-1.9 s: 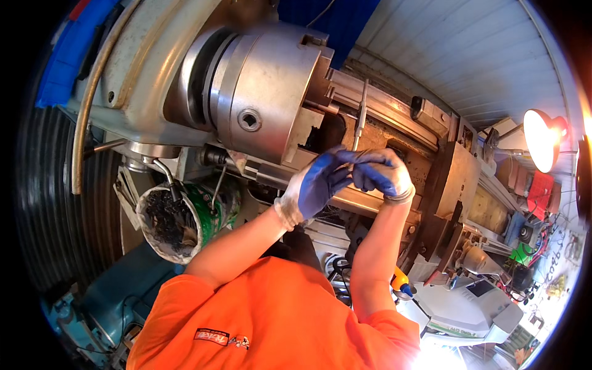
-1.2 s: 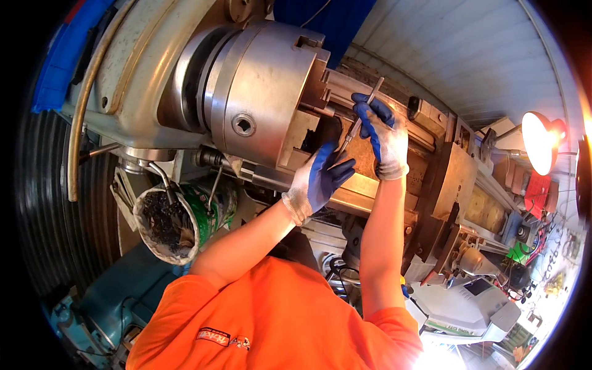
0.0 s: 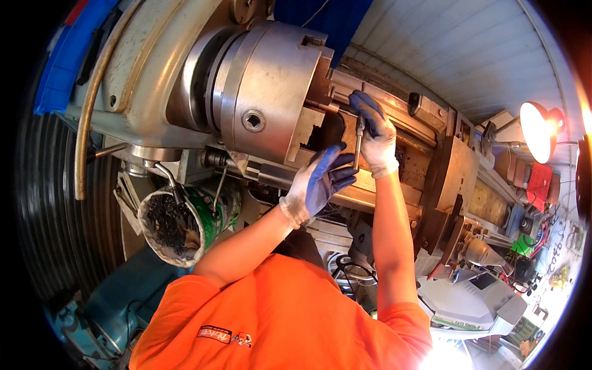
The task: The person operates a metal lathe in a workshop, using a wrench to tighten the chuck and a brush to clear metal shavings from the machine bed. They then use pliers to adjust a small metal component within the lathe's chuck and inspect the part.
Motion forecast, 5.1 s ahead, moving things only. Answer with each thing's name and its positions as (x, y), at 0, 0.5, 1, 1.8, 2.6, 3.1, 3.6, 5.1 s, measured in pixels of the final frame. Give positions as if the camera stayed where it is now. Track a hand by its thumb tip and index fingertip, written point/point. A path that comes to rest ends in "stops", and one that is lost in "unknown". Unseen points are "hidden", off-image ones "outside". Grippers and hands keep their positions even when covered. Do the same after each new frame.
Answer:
metal tap wrench with tap: (360, 128) (365, 119) (365, 108) (363, 114) (365, 110) (357, 145) (375, 203) (360, 166)
left hand: (327, 151)/(345, 150) (336, 156)/(342, 157) (348, 143)/(354, 138) (351, 136)/(351, 121) (358, 129)/(362, 115) (339, 134)/(360, 129) (373, 201)/(386, 191) (365, 180)/(371, 167)
right hand: (361, 120)/(357, 102) (352, 124)/(351, 112) (354, 129)/(353, 110) (350, 123)/(352, 110) (361, 109)/(358, 96) (361, 148)/(367, 129) (431, 312)/(438, 301) (389, 337)/(403, 324)

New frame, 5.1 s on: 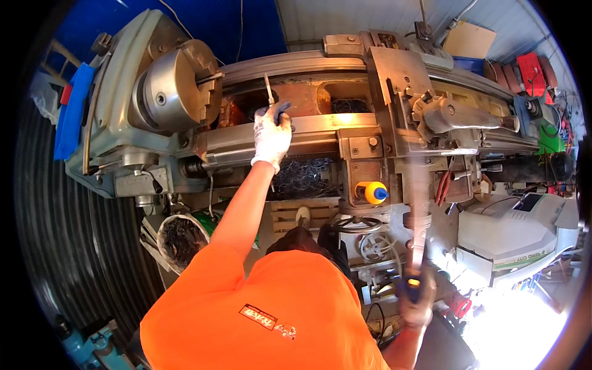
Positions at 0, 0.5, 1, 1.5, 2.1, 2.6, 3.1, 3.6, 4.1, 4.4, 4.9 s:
metal tap wrench with tap: (273, 106) (262, 109) (261, 106) (285, 123) (298, 130) (352, 152) (372, 172) (363, 164) (303, 133) (294, 134) (314, 141)
long-nozzle air blow gun with blue handle: (417, 231) (313, 172) (314, 168) (314, 179) (328, 195) (427, 243) (416, 249) (415, 256) (342, 218) (349, 212) (363, 215)
left hand: (284, 116)/(285, 104) (274, 108)/(269, 100) (273, 107)/(270, 97) (286, 114)/(295, 106) (300, 128)/(305, 107) (349, 163)/(355, 155) (361, 168)/(377, 170) (355, 162)/(371, 156) (312, 142)/(326, 137) (305, 142)/(318, 141) (321, 149)/(333, 146)
right hand: (404, 285)/(416, 263) (321, 221)/(324, 202) (324, 216)/(325, 199) (330, 233)/(326, 213) (338, 263)/(343, 238) (397, 291)/(408, 273) (387, 292)/(397, 278) (382, 298)/(395, 283) (353, 273)/(355, 256) (359, 268)/(358, 251) (371, 272)/(371, 257)

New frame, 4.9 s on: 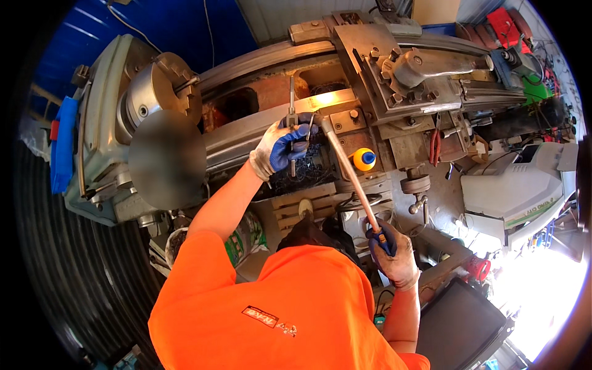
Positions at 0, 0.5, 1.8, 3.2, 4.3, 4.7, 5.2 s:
metal tap wrench with tap: (292, 121) (323, 138) (505, 235) (481, 266) (485, 276) (477, 265) (478, 258)
long-nozzle air blow gun with blue handle: (356, 185) (459, 205) (433, 287) (461, 288) (461, 289) (462, 283) outside
orange oil bottle with blue cap: (364, 159) (364, 159) (487, 263) (475, 278) (483, 278) stops
left hand: (300, 128)/(312, 123) (342, 153)/(350, 145) (496, 254)/(499, 249) (481, 268)/(481, 268) (484, 278)/(486, 279) (478, 271)/(481, 269) (486, 253)/(489, 254)
right hand: (376, 241)/(373, 226) (427, 262)/(436, 244) (407, 305)/(414, 302) (454, 286)/(454, 289) (455, 284)/(454, 289) (455, 283)/(455, 288) (435, 339)/(421, 352)

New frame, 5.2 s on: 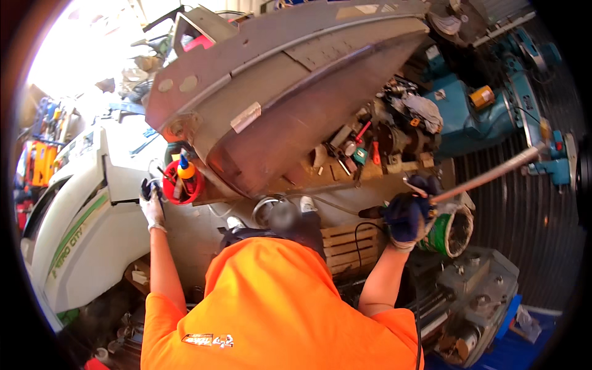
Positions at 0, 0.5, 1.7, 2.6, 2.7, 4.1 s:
long-nozzle air blow gun with blue handle: (472, 183) (455, 49) outside outside outside hidden
left hand: (153, 186)/(146, 180) (178, 254)/(167, 256) (400, 308)/(391, 318) (428, 278)/(426, 282) (428, 278)/(425, 282) (383, 268)/(385, 266)
right hand: (416, 207)/(429, 180) (435, 88)/(422, 72) (277, 354)/(268, 356) outside outside (360, 279)/(356, 279)

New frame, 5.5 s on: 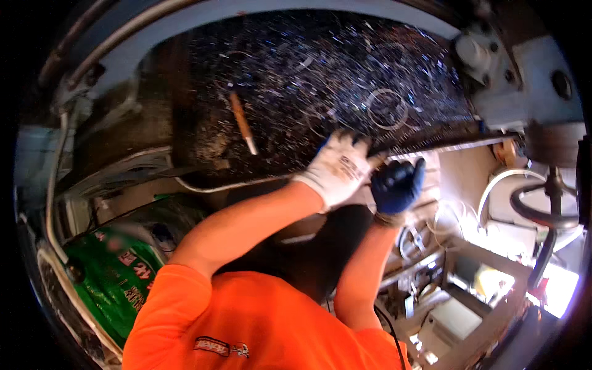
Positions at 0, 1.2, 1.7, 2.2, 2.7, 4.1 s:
left hand: (368, 177)/(376, 151) (357, 177)/(362, 163) (321, 175)/(322, 139) (304, 157)/(298, 108) (233, 36)/(210, 30) (256, 28)/(236, 20)
right hand: (422, 162)/(410, 178) (405, 164)/(413, 153) (408, 167)/(414, 155) (408, 168)/(418, 156) (408, 166)/(415, 155) (415, 171)/(423, 161)

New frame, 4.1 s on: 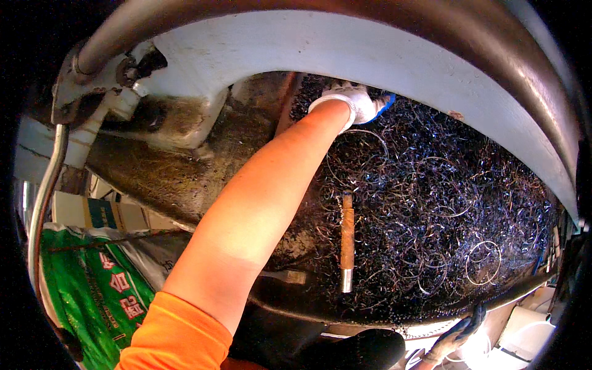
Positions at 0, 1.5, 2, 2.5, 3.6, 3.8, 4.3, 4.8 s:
left hand: (389, 100)/(364, 75) (344, 72)/(333, 56) (344, 72)/(334, 57) (342, 70)/(332, 56) (329, 60)/(319, 50) (326, 61)/(317, 51) (320, 66)/(311, 57) (318, 66)/(310, 58)

